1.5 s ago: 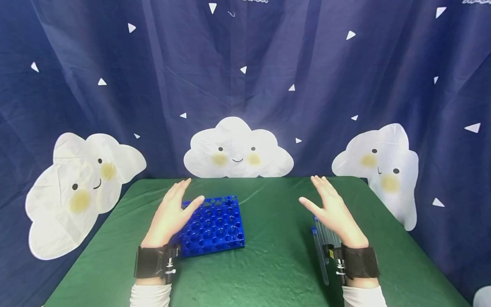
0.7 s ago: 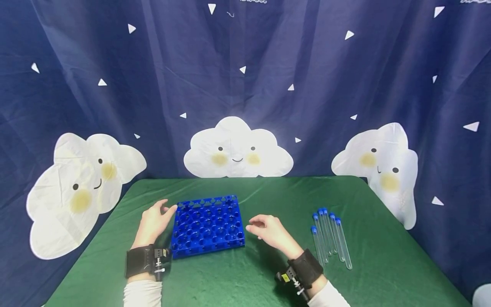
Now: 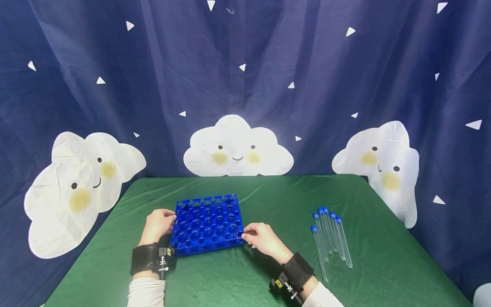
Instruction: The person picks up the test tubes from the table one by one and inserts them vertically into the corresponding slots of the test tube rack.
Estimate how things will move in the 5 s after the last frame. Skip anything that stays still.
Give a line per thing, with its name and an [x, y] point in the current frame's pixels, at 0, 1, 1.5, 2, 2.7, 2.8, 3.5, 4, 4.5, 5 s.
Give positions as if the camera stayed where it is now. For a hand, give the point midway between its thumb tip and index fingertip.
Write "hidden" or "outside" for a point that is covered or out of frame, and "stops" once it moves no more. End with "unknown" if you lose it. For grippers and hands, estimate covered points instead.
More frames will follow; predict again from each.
blue test tube rack: [208, 224] [219, 224] [234, 224] [253, 224] [269, 228] stops
left hand: [173, 217] [184, 216] [199, 216] [218, 215] [233, 218] [234, 219] [234, 221] [232, 228] [236, 244] [236, 248]
right hand: [242, 237] [255, 238] [272, 238] [293, 238] [311, 247] [310, 248] [311, 247] [315, 225] [314, 220] [314, 231]

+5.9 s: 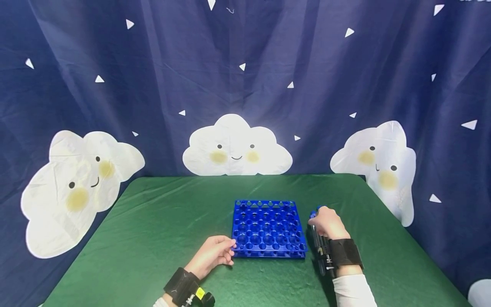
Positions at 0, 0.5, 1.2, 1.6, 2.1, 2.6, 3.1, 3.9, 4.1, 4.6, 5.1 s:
blue-capped test tube: [318, 244] [319, 231] [289, 210] [261, 204] [243, 203] [238, 207] [237, 212] stops
right hand: [316, 227] [319, 215] [290, 189] [262, 187] [244, 187] [238, 192] [236, 196] [236, 199] [236, 198] [258, 187] [302, 191]

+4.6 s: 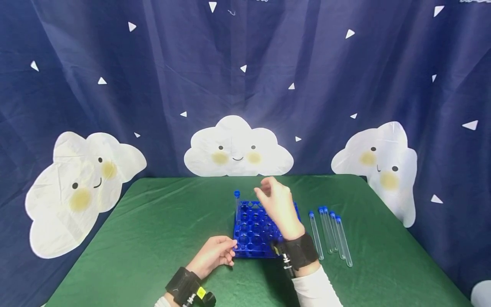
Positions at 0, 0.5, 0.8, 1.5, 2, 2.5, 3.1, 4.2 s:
blue-capped test tube: [316, 235] [316, 235] [316, 235] [316, 235] [315, 234] [316, 226] [315, 213] [267, 201]
right hand: [259, 187] [303, 191] [308, 202] [315, 222] [314, 222] [316, 216] [314, 200] [268, 187]

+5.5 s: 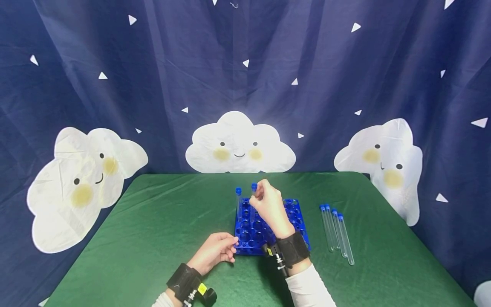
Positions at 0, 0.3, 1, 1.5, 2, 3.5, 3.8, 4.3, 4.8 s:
blue-capped test tube: [328, 228] [328, 228] [328, 228] [328, 228] hidden [324, 228] [323, 228] [323, 225] [325, 210]
right hand: [255, 195] [255, 199] [253, 200] [261, 197] [298, 189] [323, 220] [324, 218] [324, 218] [325, 206]

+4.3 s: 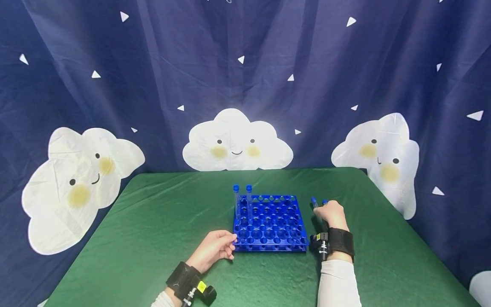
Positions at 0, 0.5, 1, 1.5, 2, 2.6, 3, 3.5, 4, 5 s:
blue-capped test tube: [321, 221] [322, 206] [313, 190] [287, 189] [271, 193] [264, 201] [263, 204] stops
right hand: [322, 214] [323, 202] [317, 185] [291, 185] [273, 189] [265, 196] [265, 201] [264, 203] [264, 203] [306, 186]

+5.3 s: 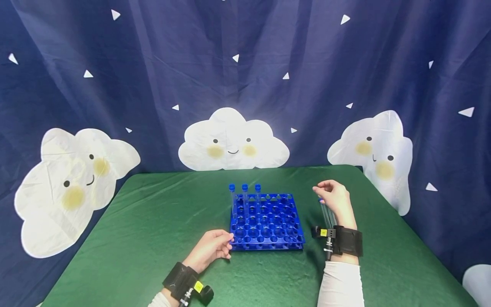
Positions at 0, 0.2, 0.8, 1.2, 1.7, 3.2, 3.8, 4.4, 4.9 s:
blue-capped test tube: [327, 221] [327, 221] [327, 221] [327, 221] [324, 220] [307, 188] [275, 192] [273, 202] [271, 205]
right hand: [317, 188] [321, 193] [326, 208] [326, 213] [322, 217] [309, 184] [277, 189] [274, 198] [272, 203]

